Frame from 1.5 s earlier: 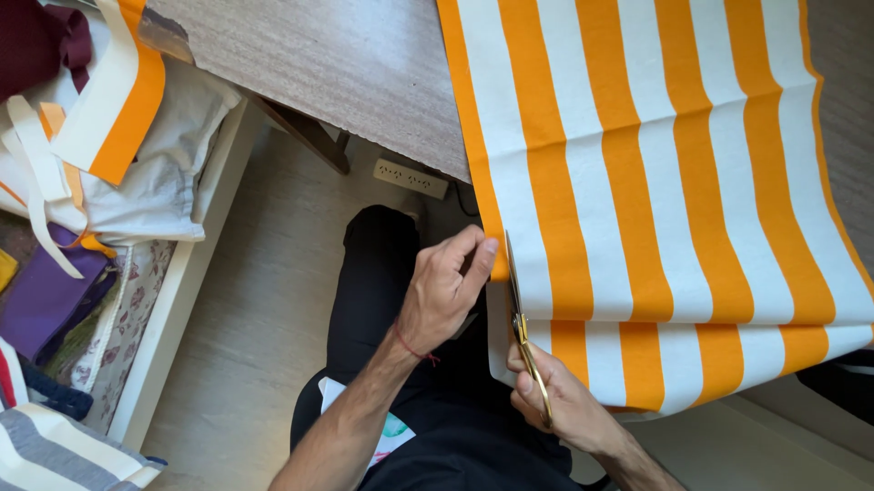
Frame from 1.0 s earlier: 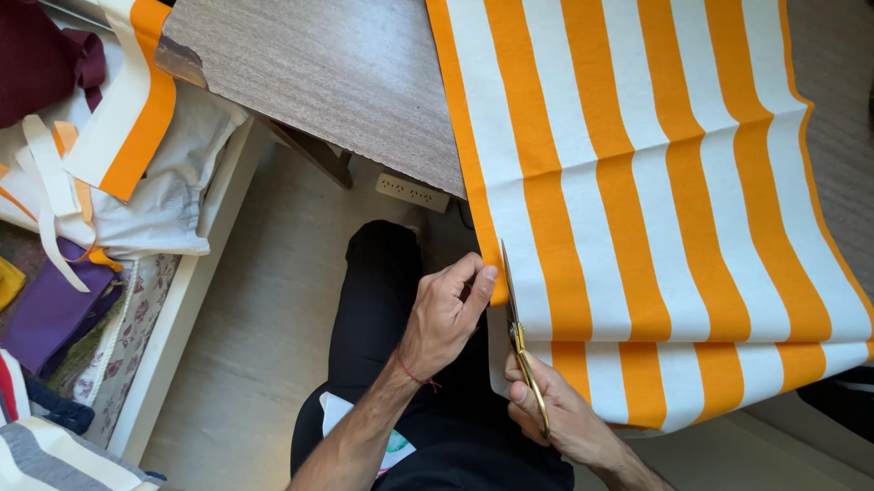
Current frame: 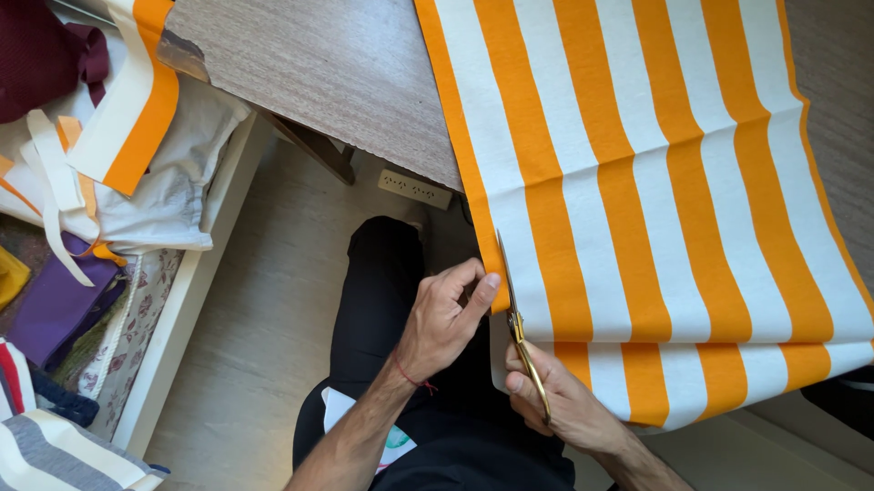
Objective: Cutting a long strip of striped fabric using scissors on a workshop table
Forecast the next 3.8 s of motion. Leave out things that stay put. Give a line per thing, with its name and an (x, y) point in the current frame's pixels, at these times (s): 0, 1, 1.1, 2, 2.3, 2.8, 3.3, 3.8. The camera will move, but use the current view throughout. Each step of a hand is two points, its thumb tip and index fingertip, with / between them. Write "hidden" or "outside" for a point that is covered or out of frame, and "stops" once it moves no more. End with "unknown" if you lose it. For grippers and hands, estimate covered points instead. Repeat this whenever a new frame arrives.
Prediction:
large orange and white striped fabric: (655, 205) (647, 209) (645, 207) (647, 211) (642, 211) stops
long narrow orange fabric strip: (500, 293) (495, 272) (495, 272) (498, 283) (495, 284) (486, 274) stops
left hand: (494, 277)/(481, 299) (489, 251)/(481, 269) (488, 250)/(479, 269) (492, 265)/(481, 287) (490, 267)/(480, 290) (477, 248)/(467, 276) (484, 262)/(475, 285) (484, 262)/(472, 285)
right hand: (508, 375)/(524, 384) (523, 380)/(527, 381) (521, 377)/(526, 381) (524, 369)/(527, 377) (516, 371)/(530, 377) (508, 375)/(524, 384) (519, 373)/(526, 379) (508, 376)/(527, 380)

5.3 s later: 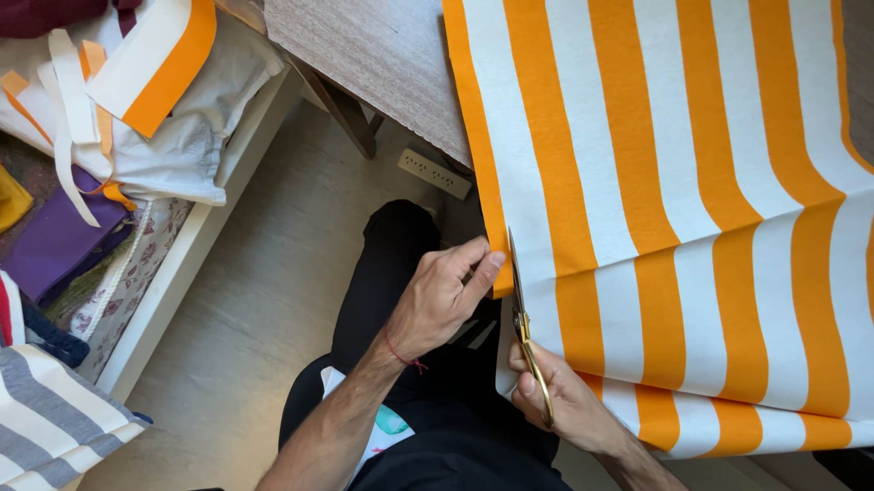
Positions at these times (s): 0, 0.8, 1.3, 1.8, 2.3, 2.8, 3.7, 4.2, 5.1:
gold-handled scissors: (523, 323) (523, 320) (526, 318) (529, 309) (525, 310) (537, 322) (513, 305) (521, 305) (521, 310)
large orange and white striped fabric: (676, 239) (685, 244) (685, 254) (686, 258) (685, 257) (711, 265) (705, 258) (702, 264) (698, 264)
long narrow orange fabric strip: (501, 276) (500, 259) (505, 271) (509, 278) (506, 277) (525, 251) (510, 246) (518, 269) (515, 271)
left hand: (502, 258)/(488, 282) (495, 236)/(482, 259) (502, 249)/(488, 270) (507, 257)/(494, 278) (503, 255)/(486, 279) (526, 222)/(510, 237) (518, 214)/(500, 239) (522, 238)/(514, 253) (517, 246)/(510, 259)
right hand: (523, 375)/(529, 383) (521, 373)/(531, 381) (525, 370)/(534, 375) (533, 365)/(538, 369) (515, 362)/(534, 368) (523, 371)/(535, 384) (495, 343)/(494, 360) (515, 347)/(508, 361) (507, 357)/(506, 371)

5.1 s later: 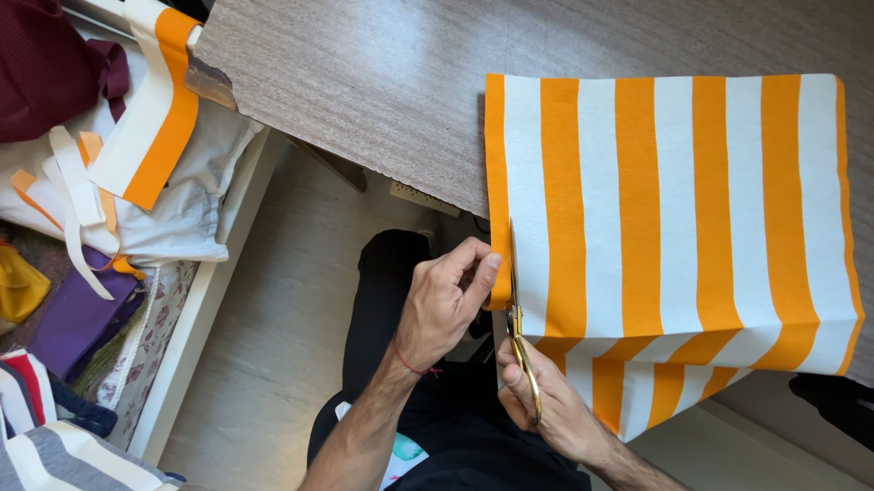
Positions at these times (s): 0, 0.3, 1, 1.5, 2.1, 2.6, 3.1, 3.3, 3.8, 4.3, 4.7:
large orange and white striped fabric: (669, 252) (671, 252) (673, 266) (671, 271) (680, 283) (686, 292) (690, 302) (691, 303) (697, 311) stops
long narrow orange fabric strip: (500, 284) (499, 286) (502, 299) (501, 304) (505, 308) (512, 307) (514, 308) (513, 289) (526, 242) (527, 249) (528, 255)
left hand: (496, 260)/(494, 272) (497, 262)/(493, 277) (500, 280)/(494, 294) (500, 286)/(494, 300) (503, 297)/(499, 308) (508, 309)/(501, 320) (510, 315)/(505, 325) (509, 307)/(499, 312) (541, 222)/(548, 213) (534, 250)/(540, 217) (531, 262)/(538, 219)
right hand: (506, 367)/(510, 381) (498, 369)/(509, 384) (506, 372)/(494, 384) (499, 375)/(498, 387) (495, 371)/(496, 383) (504, 362)/(496, 376) stops

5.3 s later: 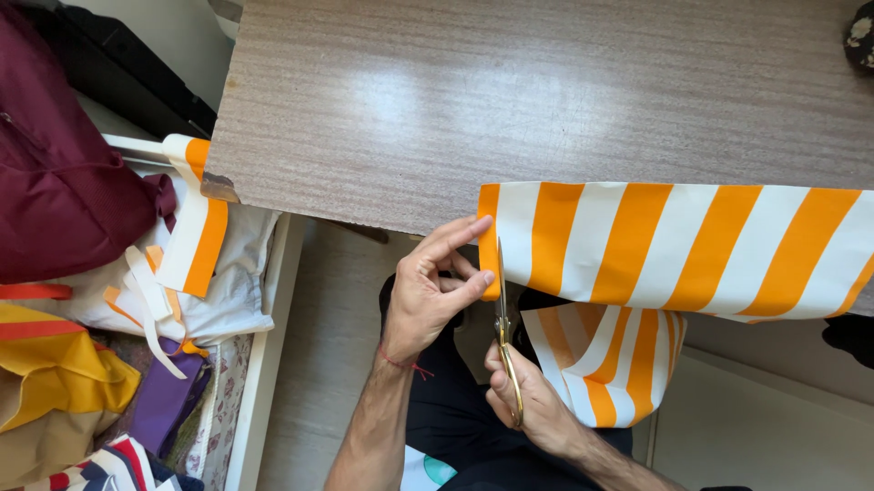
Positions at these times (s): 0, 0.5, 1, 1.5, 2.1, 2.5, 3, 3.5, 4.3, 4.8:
gold-handled scissors: (503, 329) (503, 325) (507, 321) (514, 313) (519, 305) (519, 304) (523, 304) (523, 281) (528, 339) (524, 336)
large orange and white striped fabric: (655, 280) (652, 288) (648, 295) (641, 298) (639, 297) (631, 301) (619, 317) (542, 263) stops
long narrow orange fabric strip: (489, 262) (485, 265) (489, 271) (494, 274) (500, 281) (499, 280) (503, 285) (493, 274) (339, 312) (149, 323)
left hand: (493, 279)/(489, 225) (494, 290)/(487, 230) (499, 300)/(491, 232) (504, 312)/(498, 240) (509, 320)/(503, 245) (510, 321)/(502, 247) (515, 329)/(509, 256) (508, 316)/(497, 244) (255, 330)/(242, 314) unknown
right hand: (492, 373)/(497, 381) (493, 374)/(496, 379) (499, 370)/(502, 375) (505, 367)/(481, 353) (516, 358)/(472, 309) (507, 356)/(470, 317) (521, 348)/(473, 313) (510, 329)/(492, 318) (515, 398)/(530, 363) (519, 389)/(526, 362)

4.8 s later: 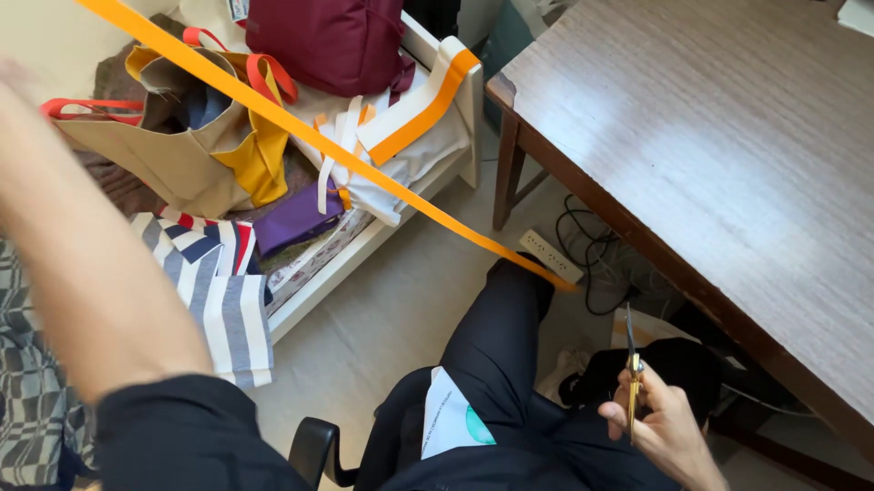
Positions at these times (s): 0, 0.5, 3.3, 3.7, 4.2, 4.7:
gold-handled scissors: (634, 368) (656, 392) hidden outside outside outside
large orange and white striped fabric: (649, 327) (649, 327) (661, 437) outside outside outside
long narrow orange fabric strip: (351, 163) (230, 74) (382, 119) stops
right hand: (602, 404)/(616, 390) (614, 423)/(627, 421) unknown

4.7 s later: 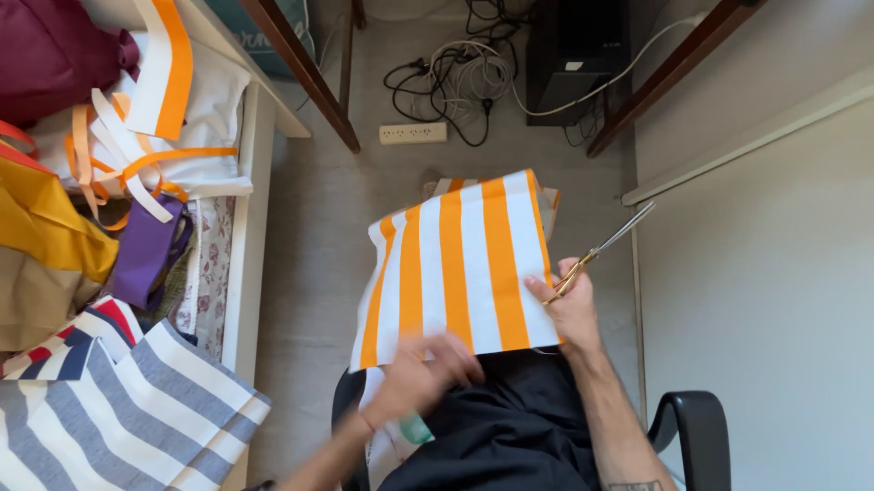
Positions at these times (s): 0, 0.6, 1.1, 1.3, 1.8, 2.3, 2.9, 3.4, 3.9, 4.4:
gold-handled scissors: (591, 255) (624, 271) (569, 416) (560, 403) (562, 404) stops
large orange and white striped fabric: (457, 273) (459, 259) (463, 264) (466, 262) (470, 263) (471, 263) (473, 262) (476, 265) stops
left hand: (466, 346)/(474, 375) (518, 316)/(526, 328) (548, 337)/(537, 328) (553, 342)/(548, 337) (556, 344)/(546, 344) (556, 341)/(551, 335) (556, 347)/(546, 344) (556, 357)/(545, 357) (557, 364)/(546, 365) (556, 372)/(541, 377)
right hand: (528, 278)/(562, 277) (591, 275)/(567, 301) (561, 443)/(556, 462) (553, 425)/(549, 450) (550, 432)/(555, 452) (552, 438)/(556, 456) (549, 447)/(552, 463) (557, 440)/(554, 462) stops

